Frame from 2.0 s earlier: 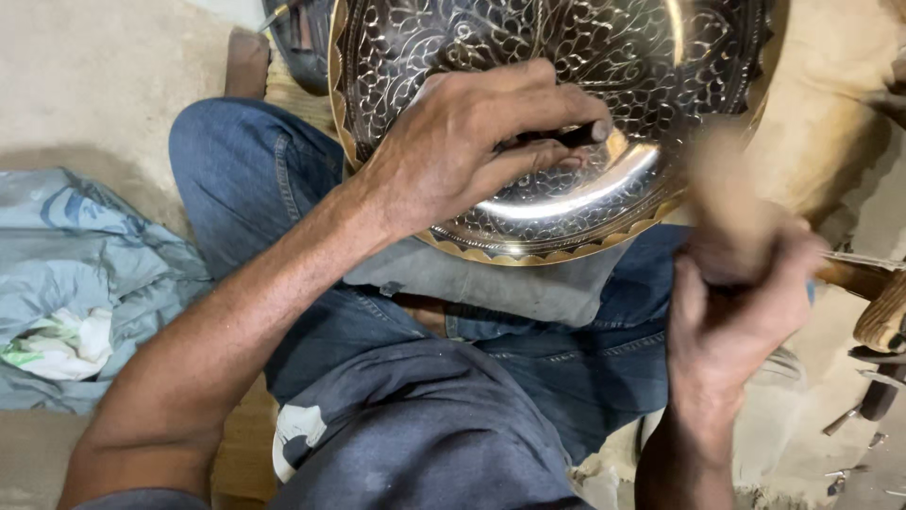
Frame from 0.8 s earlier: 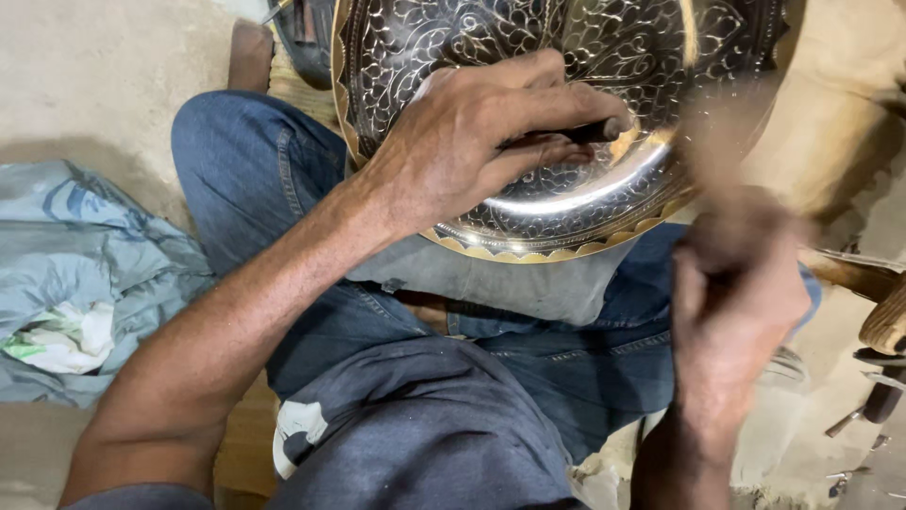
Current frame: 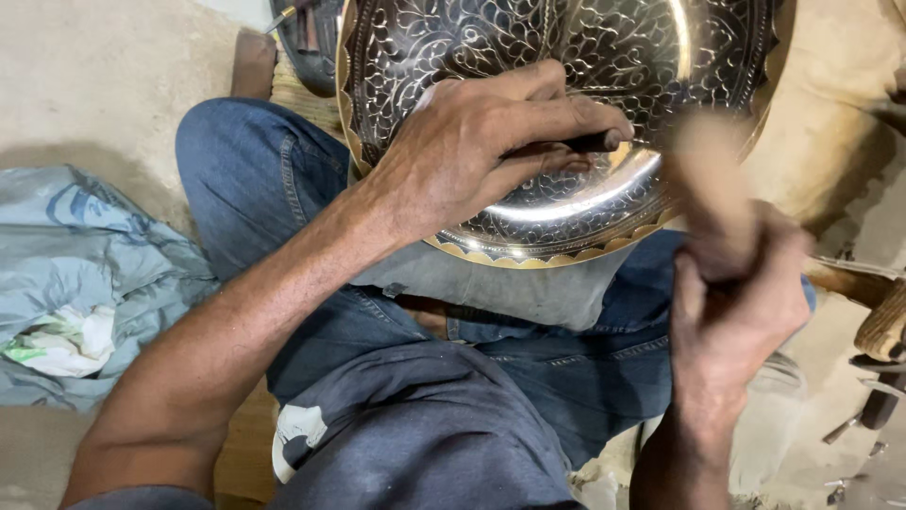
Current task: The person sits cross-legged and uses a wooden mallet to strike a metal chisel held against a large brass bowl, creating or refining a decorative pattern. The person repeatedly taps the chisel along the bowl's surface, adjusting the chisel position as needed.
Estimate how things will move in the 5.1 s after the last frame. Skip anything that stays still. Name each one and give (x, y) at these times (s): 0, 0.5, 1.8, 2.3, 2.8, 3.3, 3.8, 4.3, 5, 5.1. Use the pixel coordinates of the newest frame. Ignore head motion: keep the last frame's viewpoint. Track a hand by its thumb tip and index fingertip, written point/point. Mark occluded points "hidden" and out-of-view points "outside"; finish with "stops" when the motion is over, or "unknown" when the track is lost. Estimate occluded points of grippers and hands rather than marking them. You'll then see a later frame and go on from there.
wooden block mallet: (712, 198) (712, 197) (663, 170) (660, 175) (668, 179) (660, 173) (684, 164) (681, 166) (795, 184) (668, 187)
small metal chisel: (585, 143) (546, 113) (553, 125) (551, 125) (561, 127) (555, 126) (568, 121) (572, 121) (582, 120) (569, 123)
left hand: (571, 169)/(614, 117) (566, 144)/(593, 104) (566, 151)/(595, 99) (564, 149)/(593, 100) (566, 150)/(599, 102) (566, 153)/(604, 102) (570, 150)/(606, 100) stops
right hand: (689, 247)/(743, 211) (691, 245)/(740, 215) (709, 231)/(745, 203) (696, 239)/(754, 212) (696, 250)/(749, 209) (698, 255)/(770, 213) (701, 249)/(746, 209) (703, 249)/(743, 215) (689, 252)/(763, 206) (680, 256)/(753, 208)

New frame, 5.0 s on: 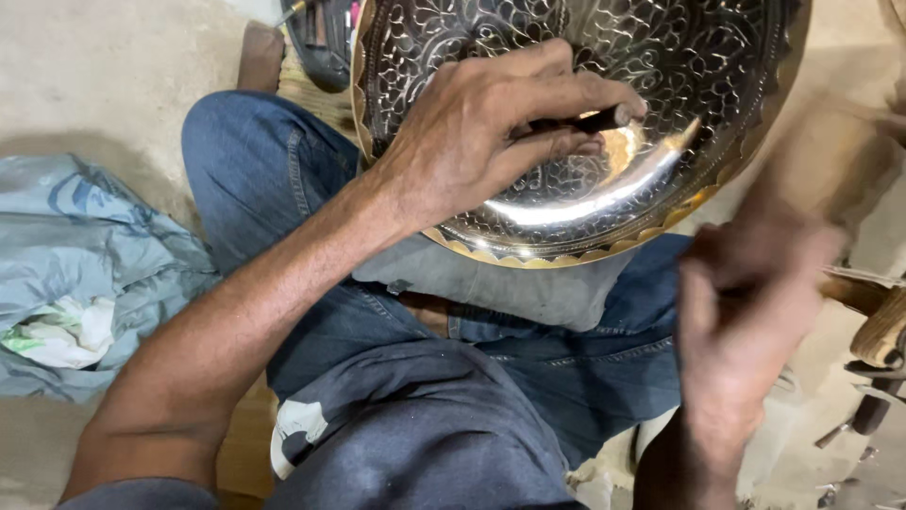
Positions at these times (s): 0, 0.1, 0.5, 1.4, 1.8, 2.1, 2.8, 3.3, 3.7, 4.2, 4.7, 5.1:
wooden block mallet: (800, 191) (674, 191) (670, 184) (704, 188) (791, 145) (848, 96) (794, 129) (782, 158) (745, 156) (777, 138) (643, 109) (635, 98)
small metal chisel: (590, 122) (578, 125) (576, 124) (551, 116) (294, 116) (334, 178) (455, 121) (422, 96) (449, 90) (500, 91) (503, 109) (492, 122)
large engraved brass bowl: (578, 64) (578, 64) (578, 64) (578, 64) (552, 80) (557, 82) (554, 78) (551, 77) (551, 72) (559, 77) stops
left hand: (582, 151)/(622, 102) (579, 153)/(622, 105) (578, 153)/(625, 100) (568, 123)/(597, 67) (330, 117)/(306, 86) (353, 180)/(334, 151) (480, 153)/(475, 94) (460, 126)/(452, 68) (479, 125)/(473, 65) (522, 119)/(521, 66) (521, 129)/(526, 89) (521, 124)/(522, 90)
right hand: (692, 256)/(768, 212) (683, 260)/(758, 214) (680, 255)/(748, 216) (668, 251)/(725, 219) (683, 193)/(754, 180) (716, 154)/(835, 121) (684, 180)/(748, 164) (681, 190)/(740, 183) (671, 186)/(719, 185) (698, 182)/(770, 169) (658, 185)/(726, 111) (694, 142)/(743, 71)

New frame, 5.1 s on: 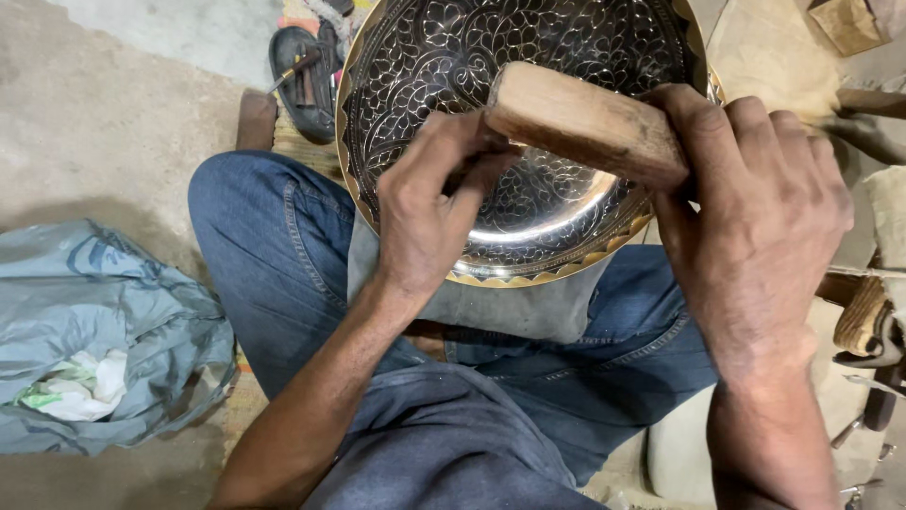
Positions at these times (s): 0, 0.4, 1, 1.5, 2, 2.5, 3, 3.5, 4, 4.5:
wooden block mallet: (595, 127) (592, 138) (639, 106) (606, 123) (621, 124) (659, 96) (598, 120) (630, 104) (781, 107) (620, 135)
small metal chisel: (470, 159) (462, 160) (494, 145) (475, 144) (483, 145) (485, 143) (477, 152) (487, 148) (494, 145) (473, 154)
right hand: (653, 161)/(682, 98) (655, 178)/(672, 102) (662, 159)/(693, 115) (671, 164)/(703, 128) (694, 168)/(721, 137) (707, 161)/(744, 120) (696, 160)/(720, 127) (688, 161)/(731, 127) (696, 165)/(716, 135) (683, 168)/(723, 128)

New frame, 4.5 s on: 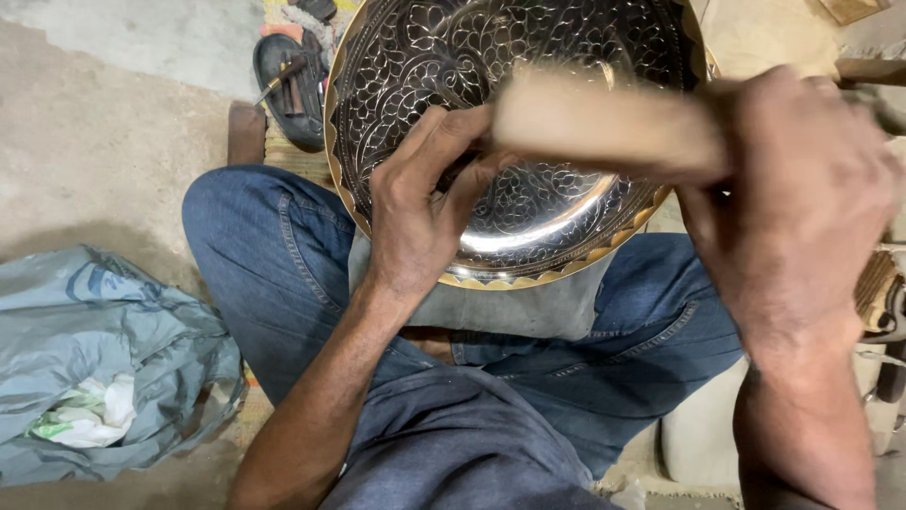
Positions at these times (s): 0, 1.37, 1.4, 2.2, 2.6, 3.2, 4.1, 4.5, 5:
wooden block mallet: (616, 125) (634, 86) (594, 135) (584, 145) (767, 107) (670, 83) (591, 153) (758, 109) (757, 102)
small metal chisel: (467, 153) (488, 141) (469, 158) (461, 164) (492, 142) (494, 141) (468, 169) (501, 149) (500, 151)
right hand: (682, 154)/(722, 112) (673, 144)/(719, 109) (673, 144)/(714, 121) (667, 156)/(695, 140) (682, 175)/(695, 145) (667, 172)/(687, 146) (665, 182)/(696, 152) (669, 181)/(710, 150) (664, 181)/(684, 161)

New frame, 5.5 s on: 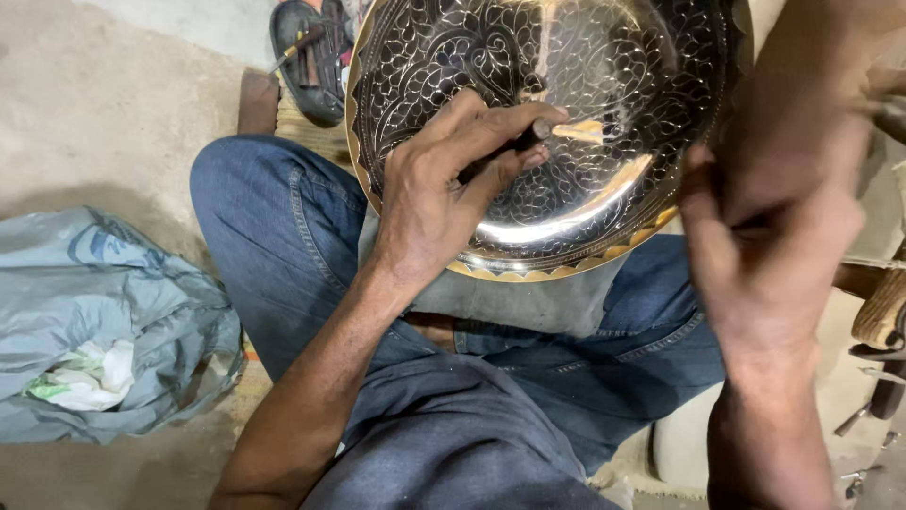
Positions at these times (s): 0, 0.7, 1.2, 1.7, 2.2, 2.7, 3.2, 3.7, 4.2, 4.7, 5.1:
wooden block mallet: (800, 106) (774, 132) (756, 124) (710, 138) (645, 145) (602, 163) (593, 176) (589, 182) (603, 191) (670, 156) (606, 173)
small metal chisel: (522, 139) (525, 144) (524, 144) (522, 147) (515, 151) (489, 166) (478, 170) (475, 171) (482, 167) (515, 158) (488, 167)
left hand: (520, 158)/(537, 114) (516, 169)/(534, 120) (521, 166)/(540, 120) (519, 172)/(536, 124) (518, 174)/(535, 119) (516, 177)/(534, 124) (513, 174)/(531, 128) (511, 175)/(528, 126) (515, 183)/(532, 132) (510, 182)/(527, 135) (504, 182)/(517, 139)
right hand: (683, 185)/(728, 148) (682, 180)/(724, 152) (666, 196)/(717, 154) (662, 215)/(700, 163) (660, 212)/(679, 187) (664, 205)/(696, 187) (655, 195)/(696, 178) (650, 210)/(697, 187) (658, 220)/(694, 184) (652, 206)/(693, 194) (647, 222)/(681, 195)

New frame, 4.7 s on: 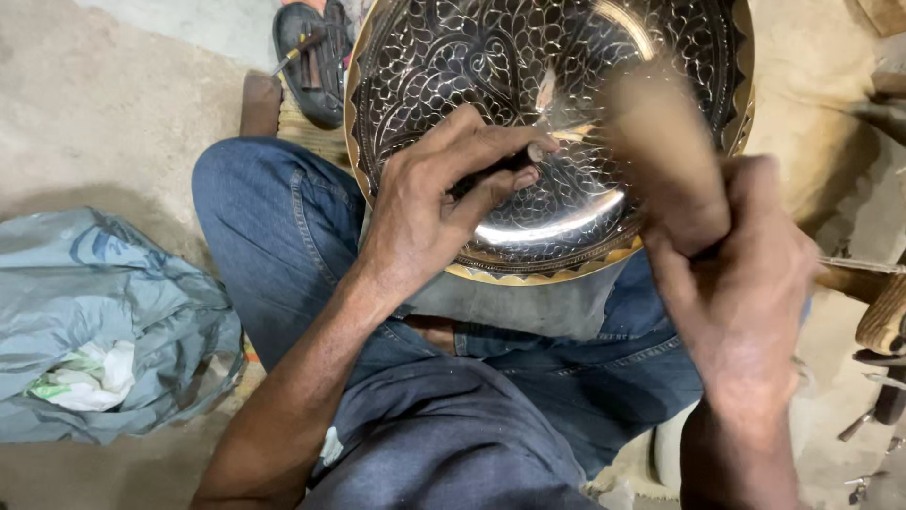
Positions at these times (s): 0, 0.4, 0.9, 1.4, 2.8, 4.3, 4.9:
wooden block mallet: (671, 159) (606, 176) (666, 175) (597, 176) (601, 154) (583, 160) (659, 129)
small metal chisel: (515, 160) (488, 169) (435, 165) (486, 164) (479, 176) (471, 184) (492, 161)
left hand: (511, 184)/(527, 137) (505, 184)/(517, 141) (475, 170)/(477, 126) (496, 183)/(494, 146) stops
right hand: (653, 209)/(694, 198) (648, 225)/(682, 198) (658, 229)/(705, 191) (643, 228)/(669, 172) (683, 161)/(706, 123) (658, 178)/(705, 149) (670, 164)/(707, 146)

